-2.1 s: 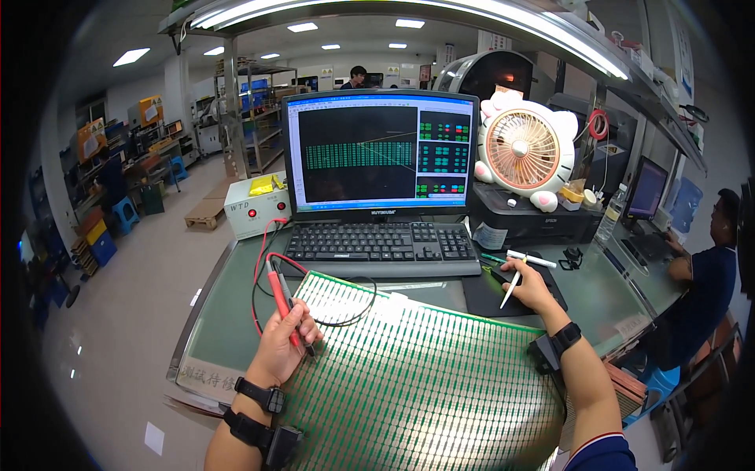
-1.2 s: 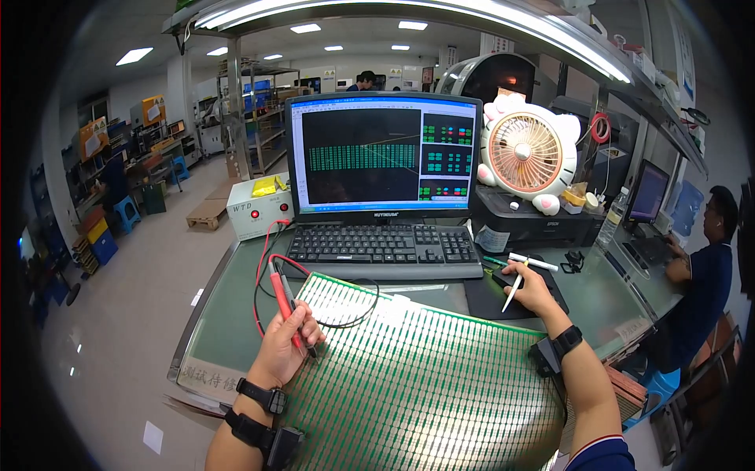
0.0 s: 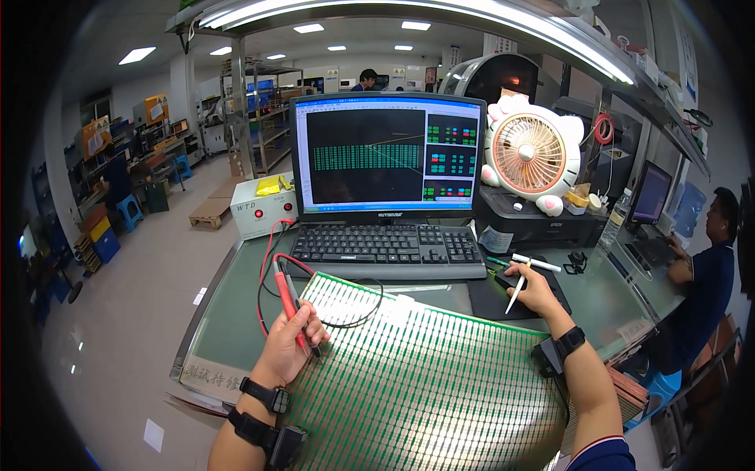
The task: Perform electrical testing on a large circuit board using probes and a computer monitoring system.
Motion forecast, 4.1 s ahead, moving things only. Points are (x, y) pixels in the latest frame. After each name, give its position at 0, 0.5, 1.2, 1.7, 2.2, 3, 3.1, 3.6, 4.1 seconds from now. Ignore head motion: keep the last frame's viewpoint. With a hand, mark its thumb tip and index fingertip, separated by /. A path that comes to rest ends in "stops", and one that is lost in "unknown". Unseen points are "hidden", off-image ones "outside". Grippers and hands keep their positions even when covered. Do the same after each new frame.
red test probe: (289, 309) (296, 307) (328, 332) (263, 268) (274, 314) (275, 328) stops
gray test probe: (297, 306) (307, 311) (340, 342) (415, 285) (435, 278) (424, 295) (420, 301) (415, 318) (409, 335)
white pen-shaped craft knife: hidden (534, 278) (373, 333) (461, 269) (466, 284) (458, 305) (456, 312) (452, 323) (449, 339)
left hand: (304, 304)/(309, 314) (300, 299)/(315, 318) (345, 337)/(354, 348) (274, 262)/(280, 281) (294, 311)/(304, 310) (301, 332)/(307, 327) stops

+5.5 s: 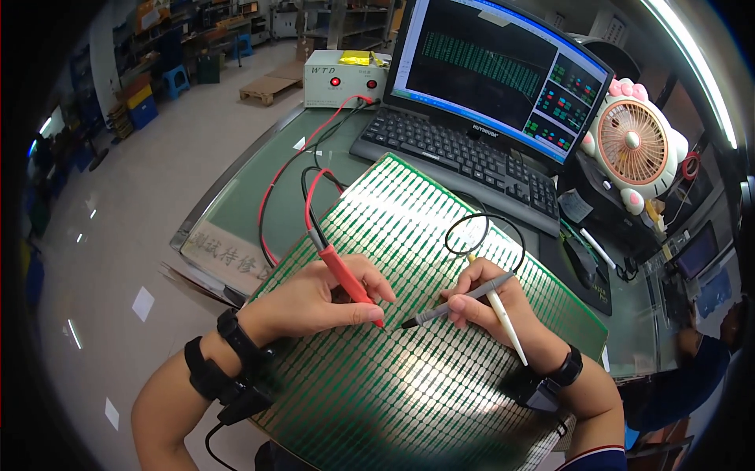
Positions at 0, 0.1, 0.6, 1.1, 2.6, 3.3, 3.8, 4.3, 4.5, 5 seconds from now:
red test probe: (348, 281) (348, 280) (351, 284) (351, 276) (342, 279) (333, 259) (339, 263) (330, 260) (329, 259) (322, 255)
gray test probe: (457, 303) (456, 301) (453, 302) (447, 295) (447, 296) (451, 292) (447, 294) (441, 291) (440, 291) (434, 287)
white pen-shaped craft knife: (504, 320) (503, 319) (496, 322) (487, 317) (488, 320) (497, 316) (494, 320) (490, 319) (489, 319) (483, 315)
left hand: (384, 319)/(383, 303) (383, 316)/(380, 302) (378, 316)/(377, 301) (377, 308)/(375, 296) (373, 307)/(371, 296) (365, 290)/(365, 281) (369, 295)/(365, 283) (361, 290)/(358, 278) (362, 288)/(358, 277) (354, 283)/(349, 273)
right hand: (451, 300)/(459, 296) (451, 299)/(459, 295) (444, 300)/(452, 298) (437, 296)/(445, 294) (439, 296)/(448, 292) (449, 287)/(454, 286) (443, 291)/(451, 286) (439, 289)/(445, 284) (439, 289)/(444, 283) (433, 286)/(438, 280)

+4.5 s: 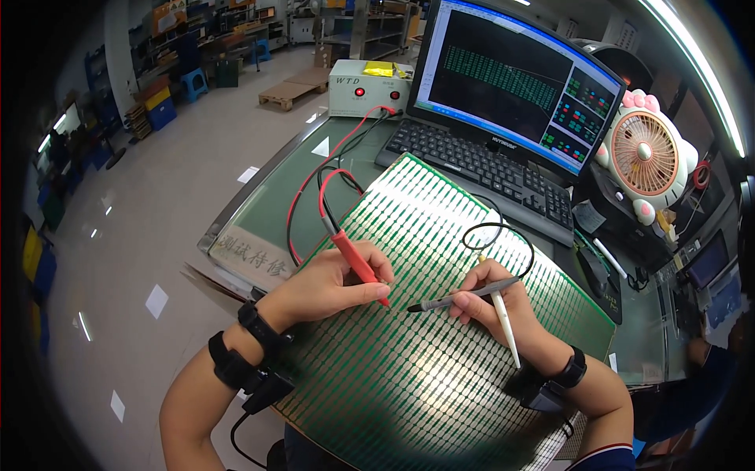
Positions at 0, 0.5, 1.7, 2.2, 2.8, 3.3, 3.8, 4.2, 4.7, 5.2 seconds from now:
red test probe: (357, 265) (351, 261) (352, 261) (354, 262) (354, 262) (358, 262) (363, 261) (374, 254) (309, 201) (265, 216)
gray test probe: (460, 297) (455, 293) (454, 294) (453, 293) (453, 294) (453, 293) (453, 292) (447, 256) (314, 180) (272, 198)
white pen-shaped craft knife: (505, 324) (499, 320) (494, 322) (490, 323) (490, 323) (488, 324) (486, 322) (480, 288) (524, 259) (548, 252)
left hand: (388, 293)/(384, 282) (381, 288)/(375, 279) (380, 288)/(373, 279) (378, 292)/(372, 281) (380, 293)/(375, 284) (381, 294)/(377, 281) (385, 292)/(382, 282) (394, 288)/(394, 271) (342, 217)/(343, 217) (278, 224)/(268, 226)
right hand: (459, 295)/(464, 290) (454, 292)/(458, 287) (449, 296)/(455, 292) (444, 298)/(453, 293) (444, 298)/(453, 295) (443, 298)/(452, 294) (442, 298)/(451, 294) (433, 261)/(441, 256) (506, 246)/(515, 218) (515, 250)/(527, 257)

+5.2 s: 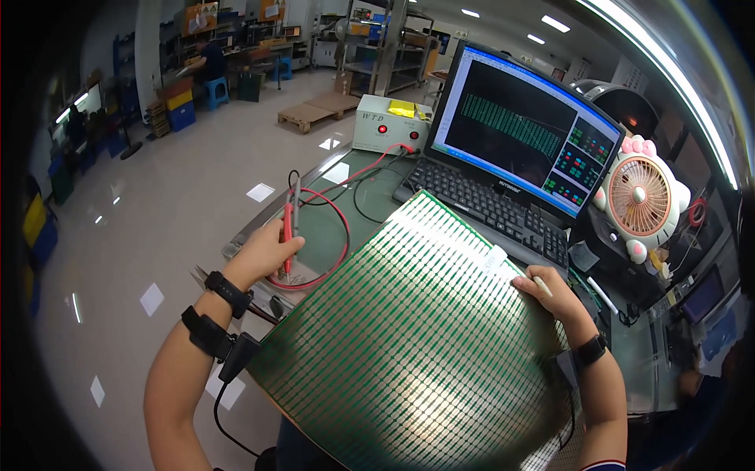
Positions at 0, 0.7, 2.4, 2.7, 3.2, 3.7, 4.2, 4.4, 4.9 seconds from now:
gray test probe: (296, 218) (313, 224) stops
white pen-shaped craft knife: (543, 286) (638, 257) outside outside outside (601, 438) (479, 436) (478, 436) (489, 426)
large green circuit board: (419, 336) (506, 305) (505, 423) (463, 384) (448, 371) (448, 373) (444, 361) stops
left hand: (301, 242)/(290, 243) (443, 343)/(440, 298) (454, 387)/(464, 355) (409, 380)/(419, 359) (376, 363)/(385, 356) (369, 364)/(376, 364) (356, 368)/(363, 372) (351, 370)/(358, 375) (329, 372)/(338, 381)
right hand: (513, 283)/(523, 290) (609, 235)/(615, 256) outside outside outside (578, 415)/(573, 415) (450, 443)/(457, 423) (450, 441)/(456, 423) (452, 425)/(455, 402)

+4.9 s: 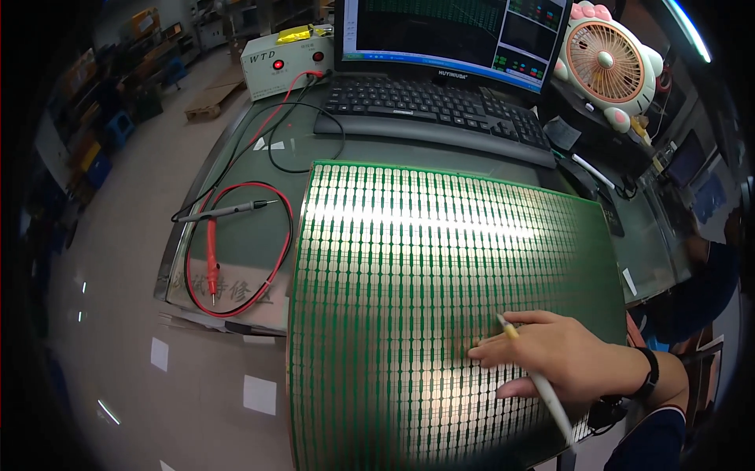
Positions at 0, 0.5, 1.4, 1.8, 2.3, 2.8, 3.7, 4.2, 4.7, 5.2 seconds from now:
red test probe: (212, 258) (212, 258) (212, 258) (200, 254) (227, 236) (443, 252) (278, 234) (344, 268) (349, 267) (358, 261)
gray test probe: (228, 211) (228, 211) (173, 202) (179, 221) (206, 199) (439, 236) (481, 275) (472, 273) (470, 271) (409, 214)
white pen-shaped craft knife: (543, 383) (516, 301) (513, 289) (521, 289) (532, 276) (509, 269) (551, 227) (534, 256) (531, 257) (534, 235)
left hand: (332, 365)/(347, 367) (264, 397)/(287, 401) (186, 202)/(185, 191) (197, 220)/(194, 219) (227, 181)/(243, 185) (444, 275)/(436, 270) (242, 178)/(271, 220) (388, 286)/(370, 282) (392, 288)/(373, 283) (401, 284)/(402, 267)
right hand: (498, 398)/(491, 366) (459, 284)/(435, 285) (455, 271)/(433, 278) (462, 274)/(439, 280) (476, 249)/(451, 262) (431, 258)/(442, 267) (500, 224)/(497, 235) (477, 252)/(483, 254) (476, 250)/(482, 251) (466, 209)/(442, 206)

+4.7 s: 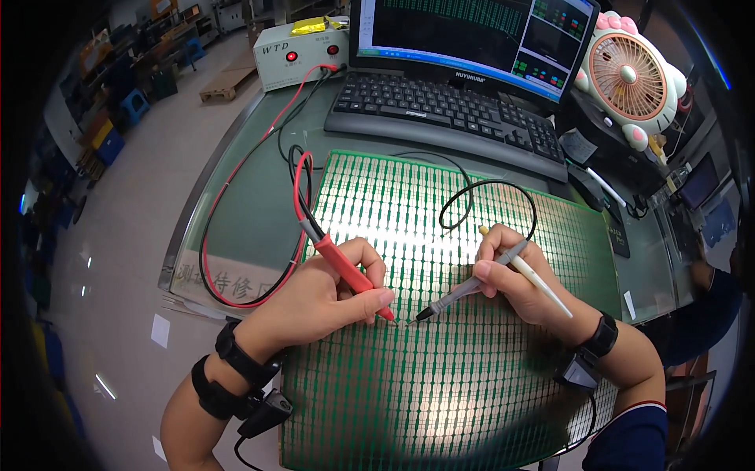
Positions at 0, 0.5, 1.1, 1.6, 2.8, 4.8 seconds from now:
red test probe: (350, 273) (359, 266) (335, 244) (302, 229) hidden hidden
gray test probe: (471, 284) (414, 224) (323, 201) (290, 185) hidden hidden
white pen-shaped craft knife: (532, 277) (536, 259) (483, 340) (490, 351) (481, 361) (480, 367)
left hand: (391, 297)/(373, 290) (400, 293)/(403, 274) (373, 262)/(364, 260) (335, 237)/(332, 237) unknown
right hand: (478, 265)/(484, 266) (470, 228)/(447, 220) (429, 343)/(426, 329) (432, 344)/(433, 330) (426, 352)/(430, 335) (425, 352)/(427, 334)

